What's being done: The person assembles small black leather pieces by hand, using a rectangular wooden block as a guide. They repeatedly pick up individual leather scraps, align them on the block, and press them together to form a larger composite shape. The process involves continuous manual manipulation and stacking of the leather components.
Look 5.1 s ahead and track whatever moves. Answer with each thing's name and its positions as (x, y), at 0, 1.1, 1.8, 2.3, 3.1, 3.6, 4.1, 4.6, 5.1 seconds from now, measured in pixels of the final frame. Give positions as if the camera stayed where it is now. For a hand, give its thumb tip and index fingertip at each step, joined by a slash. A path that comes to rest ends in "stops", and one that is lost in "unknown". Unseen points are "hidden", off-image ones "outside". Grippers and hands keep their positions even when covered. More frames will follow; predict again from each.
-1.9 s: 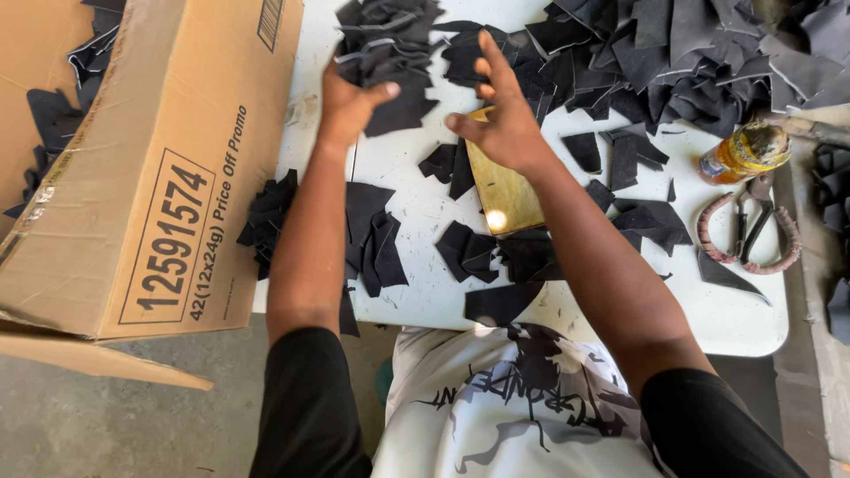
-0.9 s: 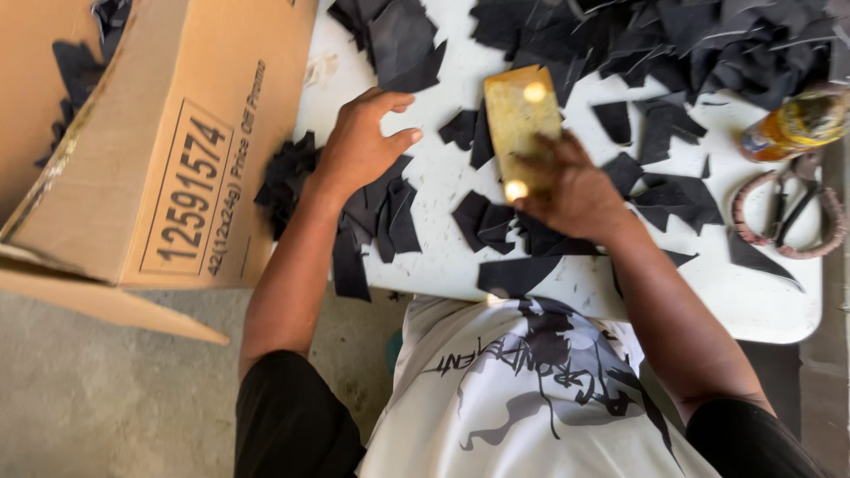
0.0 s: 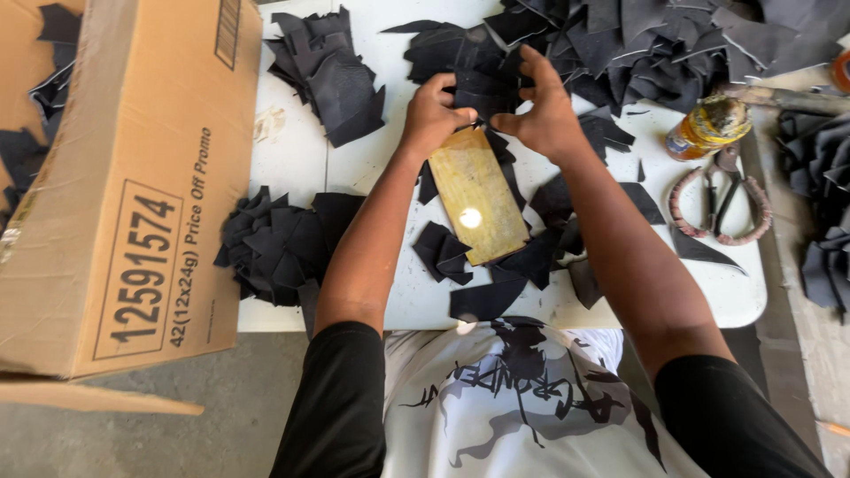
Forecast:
yellow rectangular wooden block: (478, 195) (477, 197) (470, 174) (491, 170) (481, 151) (461, 151) (447, 156) (454, 159) (482, 164)
black leather strip piece: (485, 90) (507, 125) (515, 143) (481, 175) (474, 160) (458, 158) (443, 161) (450, 163) (477, 169)
pointed black leather scrap: hidden hidden hidden hidden hidden (555, 191) (556, 190) (554, 170) (547, 155)
left hand: (472, 115)/(462, 87) (461, 175)/(425, 138) (431, 126)/(448, 120) (435, 131)/(477, 122) (476, 170)/(482, 149) (459, 169)/(464, 144) (445, 171)/(449, 143) (451, 173)/(454, 149) (478, 182)/(481, 159)
right hand: (493, 123)/(526, 45) (521, 147)/(530, 110) (537, 148)/(538, 112) (502, 170)/(516, 142) (520, 166)/(528, 127) (614, 249)/(611, 238) (574, 243)/(558, 214) (572, 188)/(561, 191) (549, 179)/(552, 182)

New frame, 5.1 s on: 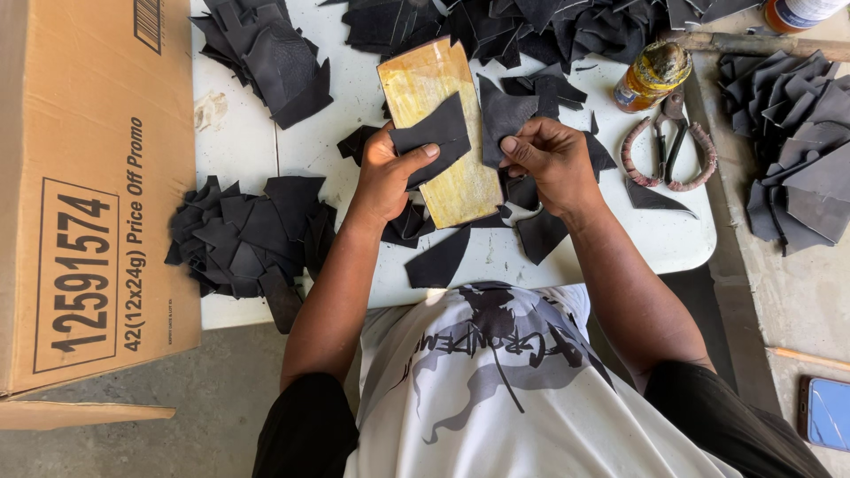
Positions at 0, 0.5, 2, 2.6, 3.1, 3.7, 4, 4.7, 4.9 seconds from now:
yellow rectangular wooden block: (440, 133) (448, 143) (450, 150) (451, 149) (441, 145) (442, 148) (443, 150) (443, 151) (434, 146)
black leather strip piece: (433, 138) (440, 148) (441, 153) (442, 153) (433, 148) (433, 151) (435, 150) (433, 152) (426, 149)
pointed black leather scrap: (503, 117) (497, 126) (500, 119) (495, 123) (483, 121) (483, 123) stops
left hand: (435, 151)/(436, 126) (442, 160)/(442, 133) (444, 165)/(446, 141) (444, 165)/(446, 138) (434, 161)/(435, 138) (435, 161)/(435, 138) (436, 163)/(436, 142) (436, 163)/(435, 139) (429, 160)/(428, 137)
right hand: (507, 142)/(511, 144) (493, 147)/(505, 141) (508, 128)/(513, 103) (503, 131)/(508, 105) (573, 90)/(514, 87) (497, 153)/(499, 127) (500, 151)/(499, 123) (506, 125)/(505, 119) (509, 126)/(514, 127)

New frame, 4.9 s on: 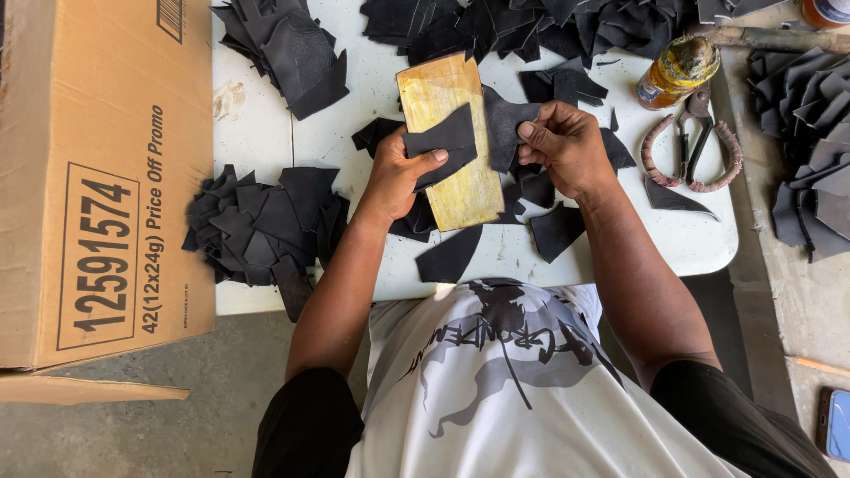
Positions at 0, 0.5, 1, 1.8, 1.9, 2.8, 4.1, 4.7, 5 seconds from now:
yellow rectangular wooden block: (450, 142) (461, 149) (463, 150) (457, 150) (460, 149) (452, 175) stops
black leather strip piece: (442, 145) (453, 152) (454, 151) (449, 151) (451, 150) (446, 166) (476, 138) (472, 180) (473, 181)
pointed black leather scrap: (506, 125) (505, 120) (503, 121) (497, 120) (497, 118) (487, 136) (542, 111) (523, 138) (519, 133)
left hand: (445, 156)/(445, 133) (454, 162)/(456, 141) (456, 164)/(456, 142) (450, 163)/(452, 142) (451, 161)/(453, 140) (434, 162)/(410, 195) (503, 162)/(491, 136) (491, 166)/(491, 149) (488, 166)/(494, 141)
right hand: (527, 125)/(531, 126) (526, 119)/(530, 120) (530, 113)/(525, 104) (582, 91)/(531, 92) (545, 113)/(520, 108) (489, 155)/(496, 156) (510, 161)/(518, 134) (514, 167)/(514, 145) (516, 165)/(516, 143)

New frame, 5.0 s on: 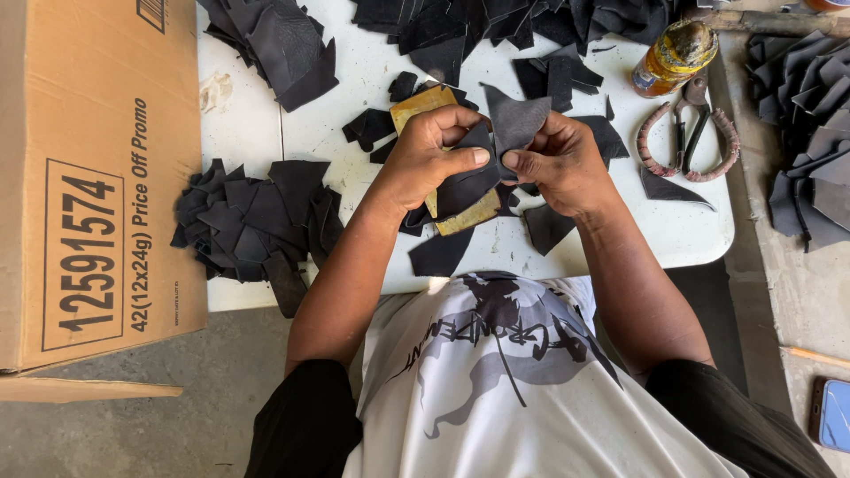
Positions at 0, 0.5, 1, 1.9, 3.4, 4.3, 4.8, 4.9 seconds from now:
black leather strip piece: (466, 173) (464, 185) (466, 186) (481, 192) (445, 198) (438, 183) stops
pointed black leather scrap: (514, 122) (514, 140) (519, 146) (524, 144) (477, 169) (476, 156) stops
left hand: (482, 157)/(488, 131) (487, 169)/(490, 153) (490, 150)/(496, 153) (498, 163)/(505, 155) (462, 181)/(451, 154) (457, 193)/(444, 163) stops
right hand: (511, 156)/(510, 132) (500, 168)/(504, 140) (513, 151)/(520, 140) (513, 158)/(519, 149) (477, 201)/(484, 158) (461, 199)/(460, 165) (468, 199)/(457, 163) (479, 203)/(468, 180)

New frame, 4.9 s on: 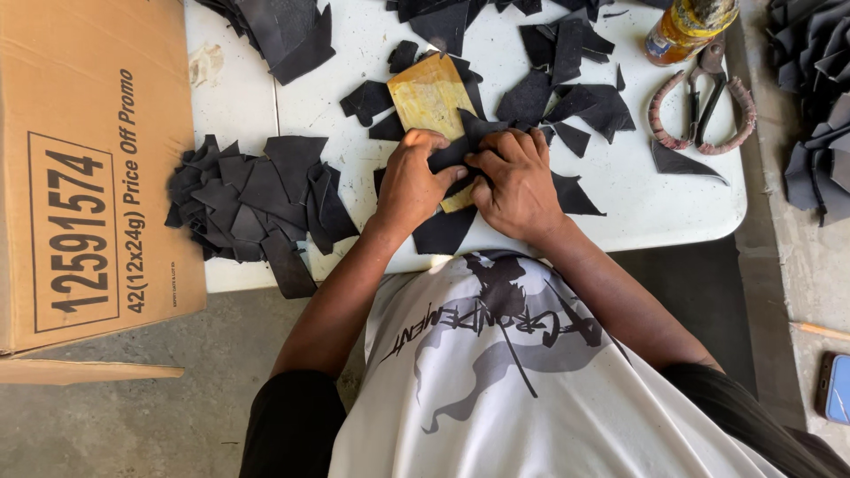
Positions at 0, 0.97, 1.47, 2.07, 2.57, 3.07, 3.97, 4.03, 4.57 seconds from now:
black leather strip piece: (444, 162) (505, 78) (645, 17) outside outside outside outside outside outside
pointed black leather scrap: (481, 131) (545, 117) (619, 114) (580, 105) (514, 96) (501, 102) hidden hidden hidden
scissors with wrapped handles: (704, 97) (704, 97) (715, 84) (819, 60) (567, 151) (545, 143) (664, 144) (670, 143) (682, 152)
left hand: (462, 171)/(445, 145) (504, 105)/(510, 90) (605, 75)/(616, 70) (568, 75)/(575, 40) (502, 77)/(493, 51) (483, 79)/(477, 55) (283, 25)/(250, 16) (282, 16)/outside (472, 37)/outside
right hand: (484, 183)/(473, 158) (531, 124)/(546, 104) (697, 121)/(751, 76) (765, 131)/(829, 50) (540, 172)/(549, 154) (521, 161)/(536, 158) (675, 181)/(675, 125) (675, 179)/(678, 123) (515, 119)/(511, 68)

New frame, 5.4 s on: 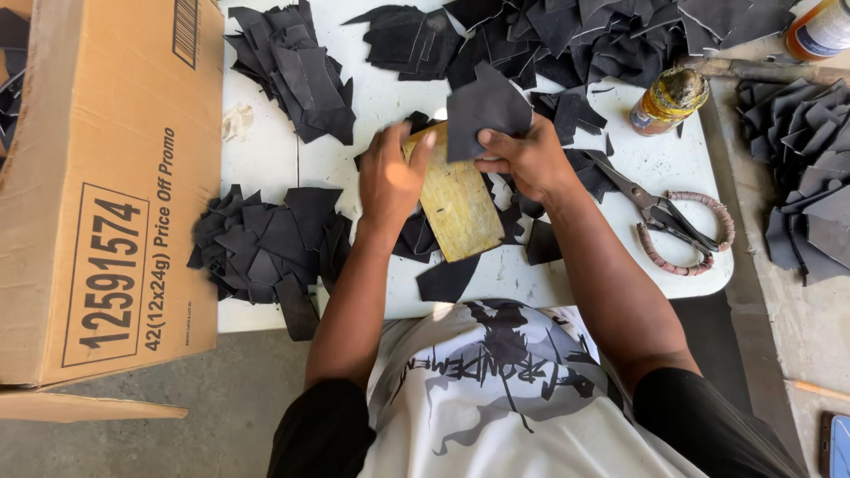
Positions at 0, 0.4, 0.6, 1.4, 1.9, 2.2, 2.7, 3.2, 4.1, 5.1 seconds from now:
yellow rectangular wooden block: (456, 193) (449, 194) (439, 172) (452, 163) (465, 171) (469, 169) (470, 167) (453, 157) (460, 149) (450, 161)
wide black leather piece: (486, 114) (484, 138) (470, 165) (440, 167) (451, 175) (457, 173) (455, 170) (440, 158) (448, 152) (446, 168)
left hand: (431, 134)/(408, 124) (435, 177)/(412, 167) (417, 150)/(426, 138) (432, 169)/(433, 140) (440, 174)/(448, 148) (424, 170)/(446, 151) (451, 183)/(452, 154) (438, 176)/(435, 140) (428, 159)/(442, 155) (427, 160)/(439, 153)
right hand: (482, 137)/(481, 118) (496, 152)/(492, 122) (487, 175)/(478, 140) (516, 145)/(497, 119) (474, 158)/(490, 156) (479, 155)/(487, 148) (479, 151)/(492, 149) (488, 145)/(488, 106) (478, 161)/(483, 114) (475, 173)/(471, 125)

